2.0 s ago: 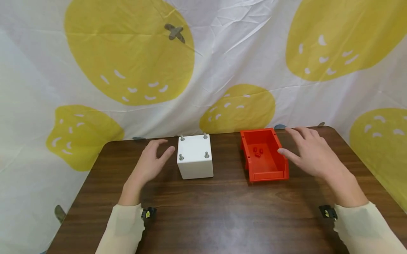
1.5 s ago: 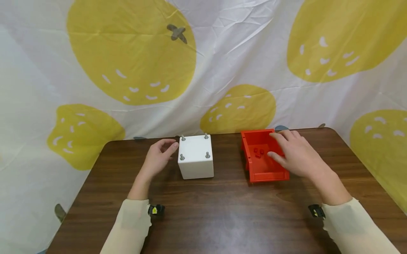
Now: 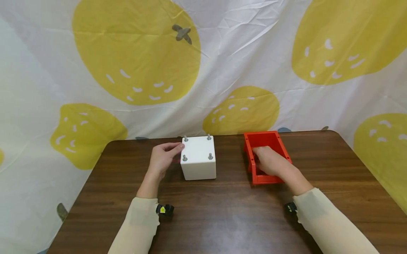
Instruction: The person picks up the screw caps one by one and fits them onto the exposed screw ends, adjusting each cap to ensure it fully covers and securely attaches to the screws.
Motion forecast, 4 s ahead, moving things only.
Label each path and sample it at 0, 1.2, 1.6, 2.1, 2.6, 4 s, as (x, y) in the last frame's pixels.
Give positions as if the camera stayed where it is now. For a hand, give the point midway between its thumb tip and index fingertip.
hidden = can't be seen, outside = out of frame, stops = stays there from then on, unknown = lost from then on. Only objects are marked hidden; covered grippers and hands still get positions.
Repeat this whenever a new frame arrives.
right hand: (254, 160) (254, 160) (255, 160) (254, 157) (255, 159) (253, 145)

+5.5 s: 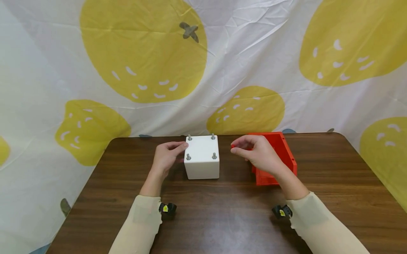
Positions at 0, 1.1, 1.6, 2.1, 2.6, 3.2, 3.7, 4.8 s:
small red screw cap: (232, 147) (218, 149) (216, 150) (215, 151) stops
right hand: (233, 148) (218, 151) (215, 152) (215, 153) (215, 154) (215, 155) (215, 154) (219, 152)

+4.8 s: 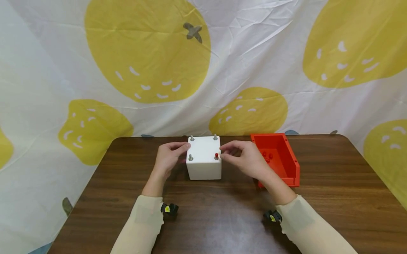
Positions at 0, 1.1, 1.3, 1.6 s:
right hand: (222, 152) (253, 142) (256, 143) unknown

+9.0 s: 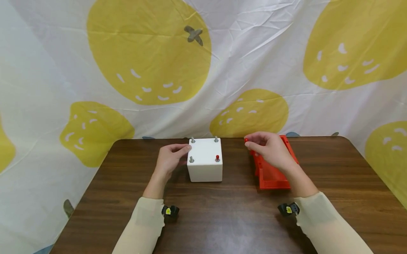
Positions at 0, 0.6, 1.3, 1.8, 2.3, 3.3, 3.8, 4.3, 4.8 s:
small red screw cap: (246, 140) (239, 137) (230, 134) (223, 132) (219, 133) (217, 135) stops
right hand: (245, 142) (238, 139) (229, 136) (223, 135) (219, 135) (217, 137) stops

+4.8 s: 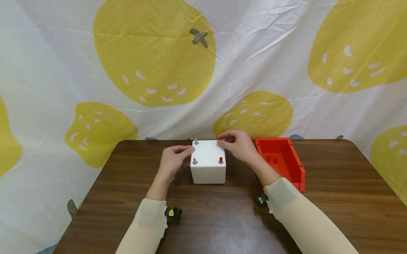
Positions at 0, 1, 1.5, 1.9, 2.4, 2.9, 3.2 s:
right hand: (219, 140) (220, 141) (223, 141) (229, 141) (237, 142) (252, 142) unknown

